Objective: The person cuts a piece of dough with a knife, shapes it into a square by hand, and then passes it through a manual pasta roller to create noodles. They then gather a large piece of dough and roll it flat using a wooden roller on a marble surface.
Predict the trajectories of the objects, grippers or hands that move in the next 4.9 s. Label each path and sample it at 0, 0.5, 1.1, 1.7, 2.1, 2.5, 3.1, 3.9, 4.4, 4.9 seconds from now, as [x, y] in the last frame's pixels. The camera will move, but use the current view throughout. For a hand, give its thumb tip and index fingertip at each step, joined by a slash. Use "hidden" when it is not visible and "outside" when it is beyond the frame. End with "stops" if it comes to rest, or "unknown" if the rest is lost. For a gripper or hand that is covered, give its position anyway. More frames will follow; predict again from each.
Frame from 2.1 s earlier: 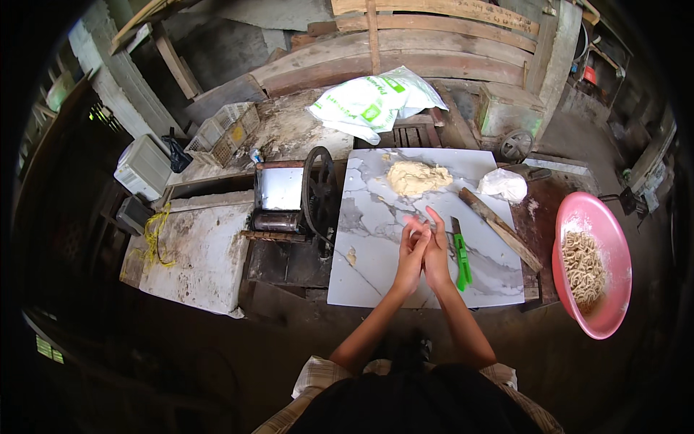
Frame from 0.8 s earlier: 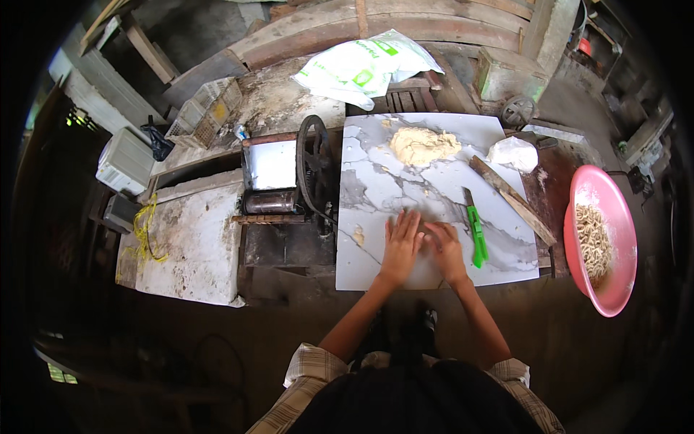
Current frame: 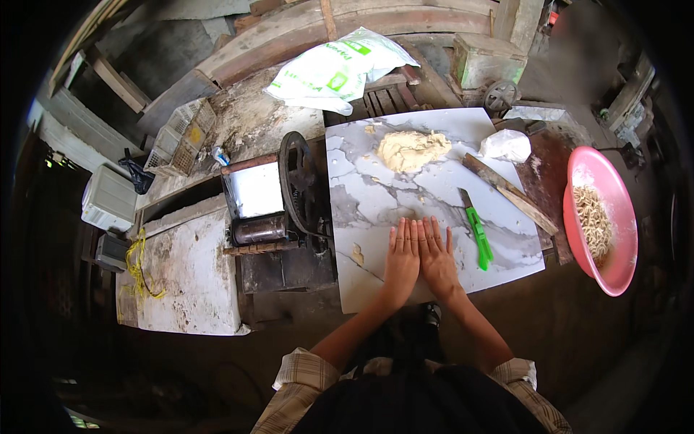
wooden rolling pin: [512, 193] [512, 193] [512, 193] [512, 195] [479, 217] [443, 221] [439, 221] [442, 226] [440, 219] [439, 215]
green-handled knife: [477, 230] [477, 230] [504, 206] [512, 224] [514, 213] stops
left hand: [415, 250]/[415, 222] [412, 241]/[410, 214] [492, 234]/[494, 207] [494, 204]/[496, 177] [443, 225]/[432, 200] [411, 212]/[400, 207] [401, 209]/[380, 189] [406, 208]/[384, 186] [403, 195]/[381, 174] [397, 186]/[373, 164]
right hand: [423, 250]/[420, 224] [438, 237]/[430, 215] [502, 226]/[503, 211] [507, 201]/[509, 187] [475, 211]/[473, 209] [427, 211]/[432, 212] [429, 212]/[428, 194] [436, 213]/[438, 195] [437, 198]/[440, 181] [435, 187]/[440, 170]

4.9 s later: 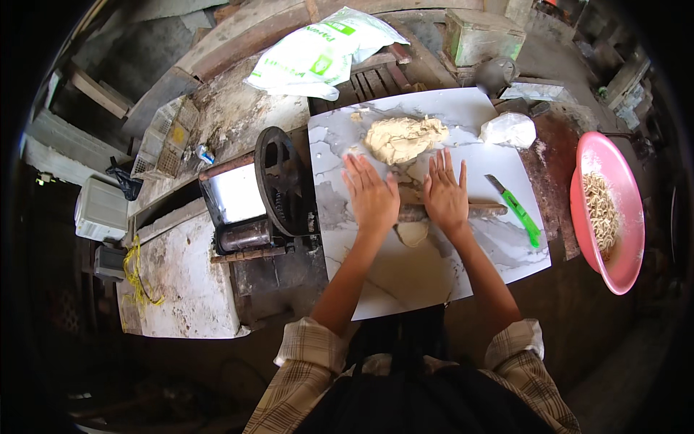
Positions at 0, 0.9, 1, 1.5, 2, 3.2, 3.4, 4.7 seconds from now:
wooden rolling pin: [435, 212] [436, 236] [436, 233] [451, 228] [450, 225] [448, 217] stops
left hand: [387, 180]/[360, 157] [391, 237]/[391, 220] [392, 230]/[395, 225] [392, 198]/[386, 188] [393, 200]/[366, 180] [394, 198]/[368, 178] [386, 167]/[358, 150] [389, 196]/[364, 175]
right hand: [430, 179]/[434, 160] [432, 233]/[439, 224] [434, 221]/[439, 223] [425, 213]/[434, 199] [429, 209]/[431, 186] [445, 198]/[451, 179] [440, 172]/[446, 155] [432, 199]/[439, 176]

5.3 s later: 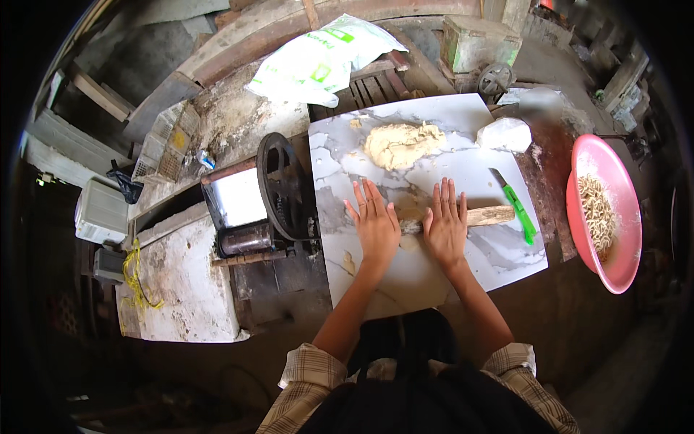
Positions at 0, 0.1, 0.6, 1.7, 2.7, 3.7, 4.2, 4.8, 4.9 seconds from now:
wooden rolling pin: [441, 220] [443, 224] [430, 218] [433, 229] [430, 227] [431, 224] [434, 208] [430, 200] [434, 220]
left hand: [390, 201]/[368, 179] [392, 210]/[379, 189] [378, 227]/[372, 224] [378, 234]/[349, 221] [374, 222]/[344, 209] [386, 192]/[361, 170] [377, 174]/[349, 158] [375, 174]/[347, 156] [383, 200]/[359, 180]
right hand: [429, 206]/[439, 182] [430, 216]/[438, 200] [413, 200]/[423, 205] [424, 221]/[419, 196] [422, 219]/[426, 189] [442, 200]/[449, 180] unknown

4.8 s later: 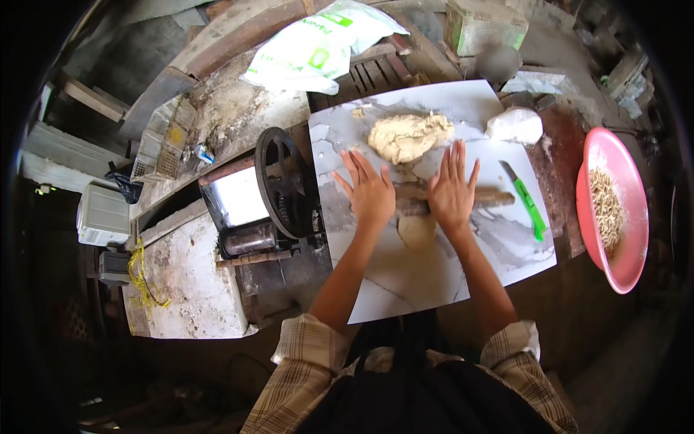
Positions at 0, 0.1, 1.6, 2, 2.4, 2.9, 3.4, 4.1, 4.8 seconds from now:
small piece of dough: [416, 228] [416, 229] [417, 222] [411, 223] [403, 221] [408, 213] [416, 216] [424, 226] [418, 224]
wooden rolling pin: [439, 195] [443, 216] [440, 226] [431, 220] [421, 210] [423, 208] [431, 214] [436, 227] [442, 247]
left hand: [382, 169]/[354, 151] [392, 195]/[366, 175] [413, 245]/[400, 223] [407, 244]/[390, 230] [375, 190]/[343, 174] [384, 187]/[357, 170] [393, 192]/[367, 174] [411, 202]/[388, 179] [403, 228]/[383, 199]
right hand: [439, 173]/[452, 148] [441, 201]/[453, 174] [444, 212]/[448, 212] [422, 210]/[424, 205] [399, 180]/[400, 150] [416, 185]/[412, 167] [428, 190]/[426, 174] [441, 211]/[444, 191] [443, 238]/[455, 216]

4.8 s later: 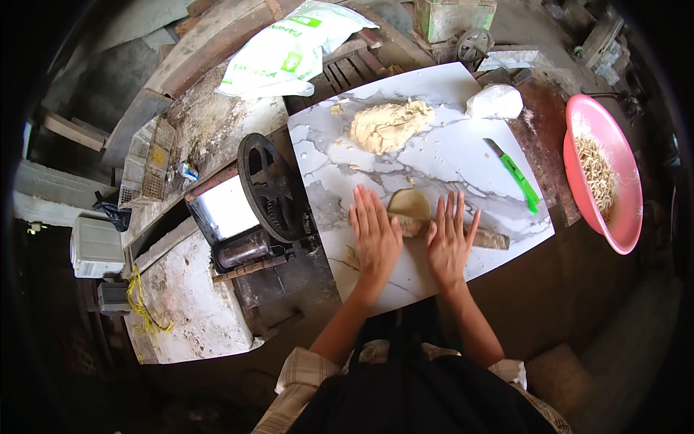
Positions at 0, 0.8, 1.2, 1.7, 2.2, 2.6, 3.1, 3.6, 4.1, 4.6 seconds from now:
wooden rolling pin: [436, 231] [430, 199] [434, 215] [430, 193] [443, 215] [447, 209] [446, 206] [444, 199] [445, 205] [445, 205]
left hand: [394, 218]/[370, 191] [391, 168]/[362, 145] [392, 210]/[366, 185] [387, 186]/[372, 166] [385, 212]/[383, 213] [378, 189]/[370, 185] [375, 195]/[343, 179] [373, 183]/[341, 171] [377, 196]/[348, 180] [380, 204]/[354, 187]
right hand: [436, 222]/[445, 198] [437, 167]/[446, 146] [431, 202]/[444, 176] [433, 165]/[436, 159] [454, 184]/[456, 191] [418, 193]/[424, 183] [414, 195]/[424, 164] [420, 173]/[434, 147] [423, 185]/[434, 160] [424, 193]/[432, 166]

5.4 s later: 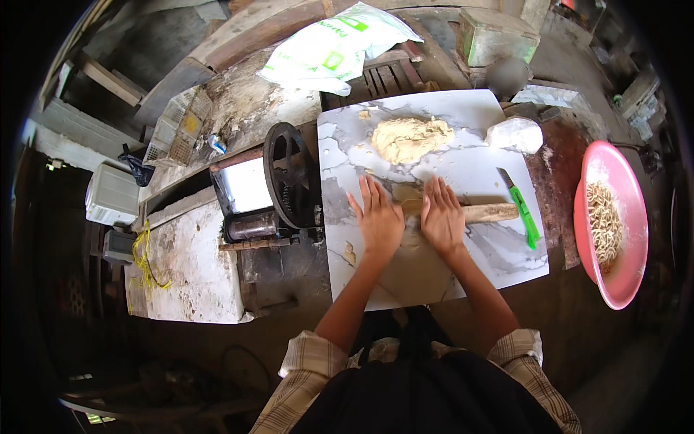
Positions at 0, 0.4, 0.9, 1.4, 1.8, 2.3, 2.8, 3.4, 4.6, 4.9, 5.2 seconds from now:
wooden rolling pin: [445, 217] [445, 235] [444, 239] [444, 243] [444, 231] [437, 220] [438, 221] [436, 212] [439, 229] [438, 244] [446, 237]
left hand: [393, 207]/[377, 184] [398, 239]/[387, 218] [399, 245]/[385, 223] [402, 253]/[389, 231] [394, 221]/[380, 200] [386, 217]/[363, 198] [385, 220]/[366, 198] [386, 206]/[366, 185] [397, 233]/[388, 207] [397, 254]/[396, 228] [403, 237]/[407, 214]
right hand: [427, 201]/[430, 187] [431, 230]/[432, 213] [430, 235]/[431, 216] [430, 244]/[434, 220] [420, 218]/[427, 197] [411, 203]/[420, 176] [436, 202]/[444, 176] [445, 195]/[447, 171] [442, 232]/[447, 207] [449, 258]/[452, 232] [459, 250]/[466, 226]

